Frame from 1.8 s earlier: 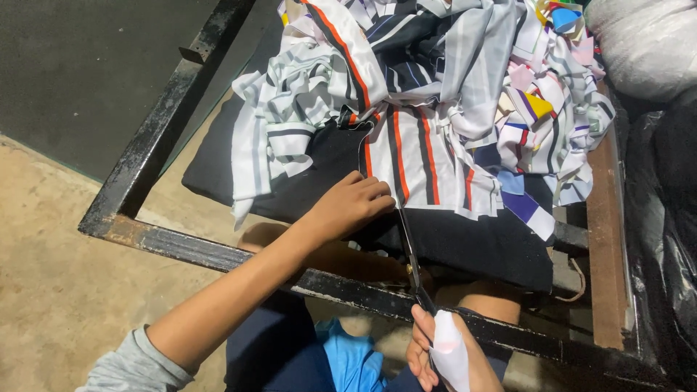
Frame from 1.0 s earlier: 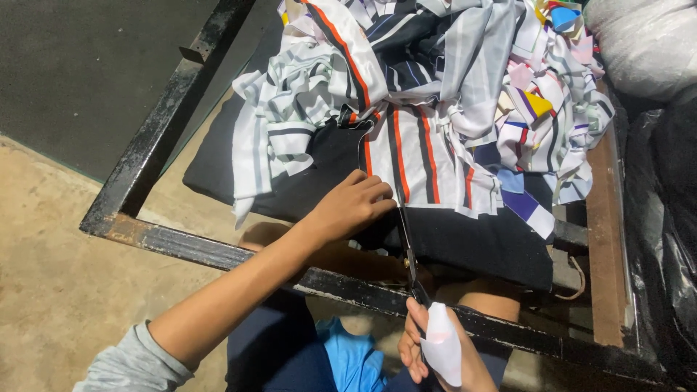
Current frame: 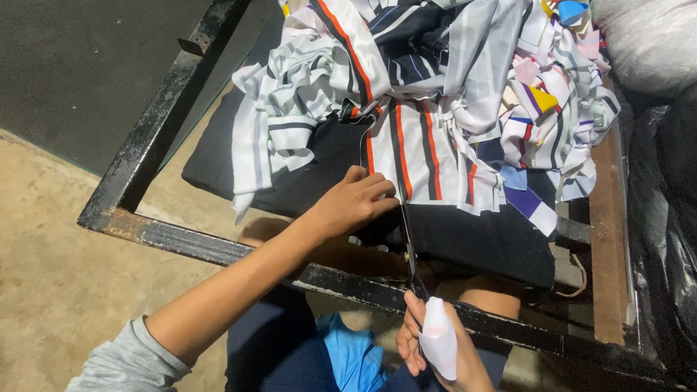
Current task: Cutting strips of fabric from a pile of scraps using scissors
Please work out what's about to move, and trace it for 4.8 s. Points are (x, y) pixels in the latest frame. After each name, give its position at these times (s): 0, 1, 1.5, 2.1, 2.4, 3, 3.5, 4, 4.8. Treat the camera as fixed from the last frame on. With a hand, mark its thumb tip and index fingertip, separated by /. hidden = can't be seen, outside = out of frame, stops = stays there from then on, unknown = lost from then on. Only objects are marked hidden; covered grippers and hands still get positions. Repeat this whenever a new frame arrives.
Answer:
black tailor's scissors: (411, 258) (408, 256) (408, 252) (409, 247) (409, 245) (410, 243) (411, 239) stops
right hand: (419, 297)/(414, 335) (431, 295)/(411, 332) (414, 289)/(411, 329) (417, 285)/(413, 324) (416, 282)/(412, 321) (417, 278)/(416, 318) (422, 275)/(418, 314) (412, 270)/(415, 309) (413, 269)/(418, 307)

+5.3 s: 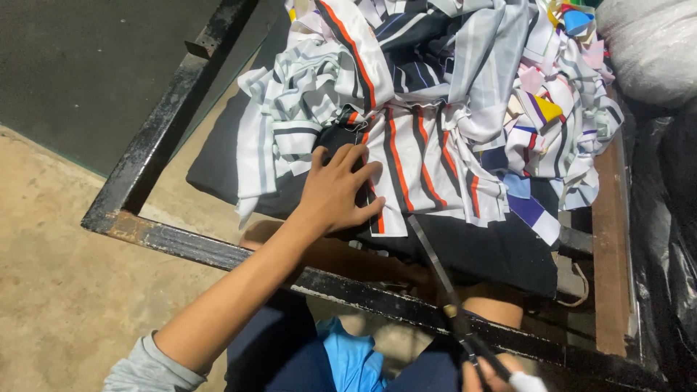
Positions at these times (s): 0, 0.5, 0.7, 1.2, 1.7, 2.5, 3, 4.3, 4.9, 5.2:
black tailor's scissors: (444, 194) (478, 145) (489, 146) (474, 228) (428, 269) (415, 249) (413, 248) (405, 237) (403, 231) (402, 230)
left hand: (381, 196)/(370, 172) (381, 205)/(380, 157) (385, 225)/(384, 161) (393, 213)/(389, 155) (394, 224)/(374, 147) (394, 224)/(369, 145) stops

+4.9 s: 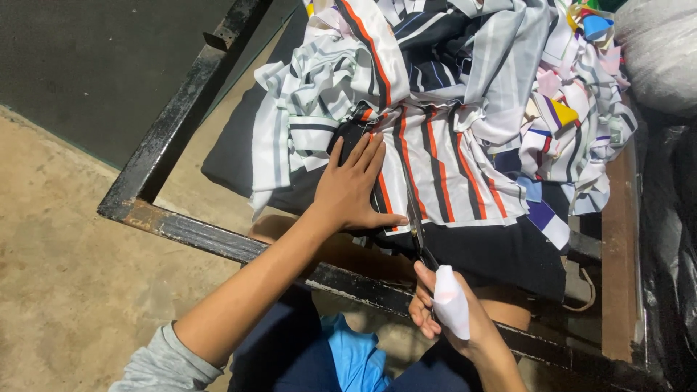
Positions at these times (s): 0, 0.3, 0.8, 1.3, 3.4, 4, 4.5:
black tailor's scissors: (417, 229) (416, 227) (414, 223) (412, 214) (476, 284) (455, 265) (447, 255)
white fabric with orange and black stripes: (427, 168) (427, 167) (427, 167) (427, 167) (458, 182) (450, 185) (448, 185)
left hand: (406, 224)/(383, 142) (406, 225)/(383, 142) (405, 225)/(383, 142) (405, 225)/(383, 142) (428, 199)/(416, 142) (418, 211)/(400, 138) (419, 214)/(397, 139)
right hand: (416, 263)/(430, 301) (417, 261)/(430, 300) (413, 256)/(427, 295) (412, 244)/(424, 284) (496, 344)/(497, 366) (470, 305)/(478, 347) (456, 294)/(470, 333)

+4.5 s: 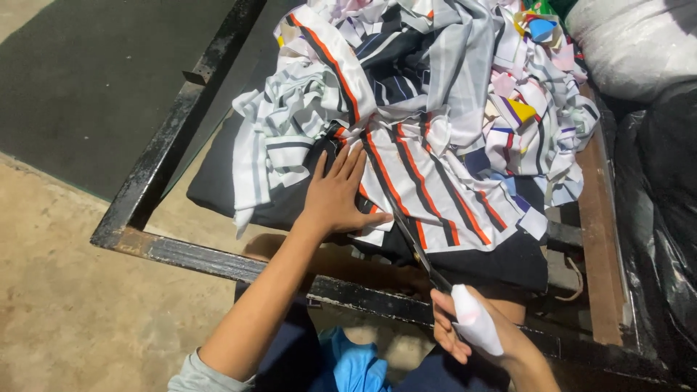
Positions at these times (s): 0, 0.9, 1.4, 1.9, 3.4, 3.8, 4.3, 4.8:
black tailor's scissors: (420, 255) (420, 255) (425, 255) (425, 253) (439, 253) stops
left hand: (391, 218)/(364, 150) (389, 220)/(363, 150) (392, 220)/(392, 183) (396, 227)/(395, 186) (383, 201)/(391, 201) (384, 199)/(392, 199) (399, 222)/(392, 218) (401, 217)/(397, 218)
right hand: (432, 292)/(448, 329) (408, 306)/(452, 334) (439, 297)/(464, 333) (442, 294)/(461, 325) (448, 294)/(474, 327) (453, 288)/(471, 321) (448, 289)/(473, 333) (451, 297)/(480, 341)

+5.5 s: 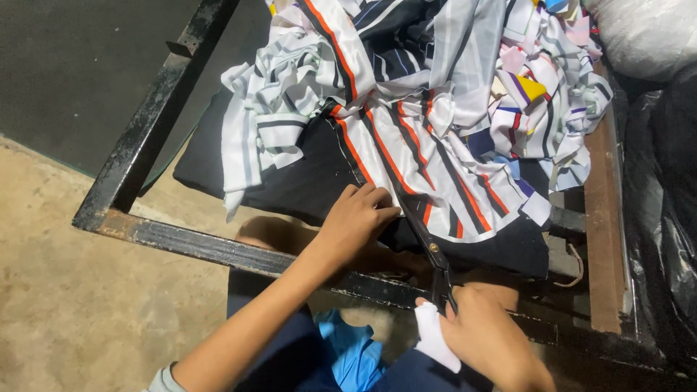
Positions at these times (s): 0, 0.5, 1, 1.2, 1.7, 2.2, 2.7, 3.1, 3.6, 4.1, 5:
black tailor's scissors: (433, 249) (435, 259) (431, 257) (432, 256) (436, 260) (473, 219) (459, 146) (400, 154) (437, 160) (431, 225) (401, 190)
white fabric with orange and black stripes: (419, 169) (417, 169) (417, 169) (418, 170) (417, 170) (415, 170) (422, 153) (426, 150) (421, 151) stops
left hand: (391, 217)/(397, 213) (386, 220)/(385, 221) (384, 220)/(386, 220) (386, 219)/(388, 219) (387, 219)/(385, 218) (383, 140)/(369, 106) (404, 116)/(384, 85) (407, 104)/(379, 85) (380, 195)/(387, 162) (374, 196)/(377, 186) (372, 194)/(377, 184)
right hand: (420, 303)/(461, 331) (425, 315)/(453, 340) (419, 311)/(448, 338) (418, 309)/(449, 340) (423, 312)/(455, 337) (459, 286)/(460, 301) (445, 172)/(434, 182) (400, 200)/(409, 217) (437, 185)/(434, 216) (459, 250)/(448, 289) (400, 218)/(404, 255)

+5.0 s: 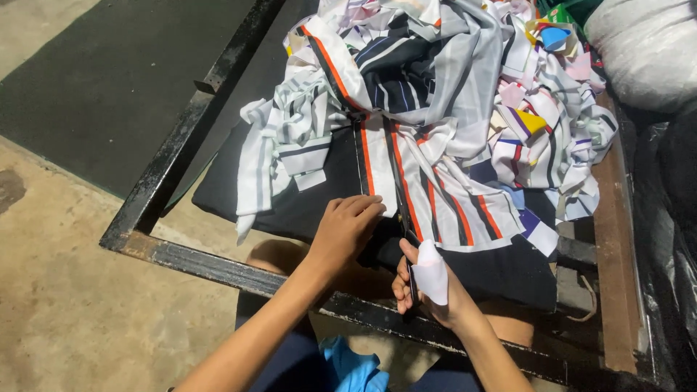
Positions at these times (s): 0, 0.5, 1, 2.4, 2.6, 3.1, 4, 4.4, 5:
black tailor's scissors: (404, 216) (402, 211) (400, 209) (396, 196) (396, 195) (397, 196) (395, 192) (420, 258) (508, 218)
left hand: (377, 219)/(382, 210) (375, 219)/(381, 210) (377, 219)/(381, 210) (379, 220)/(381, 215) (379, 220)/(380, 216) (379, 219)/(381, 215) (381, 220)/(382, 216) (328, 189)/(329, 199) (459, 269)/(447, 233)
right hand: (402, 243)/(406, 280) (406, 253)/(402, 260) (392, 237)/(404, 277) (391, 224)/(393, 261) (390, 218)/(390, 255) (388, 223)/(399, 260) (386, 220)/(397, 255) (428, 302)/(437, 332) (466, 269)/(468, 286)

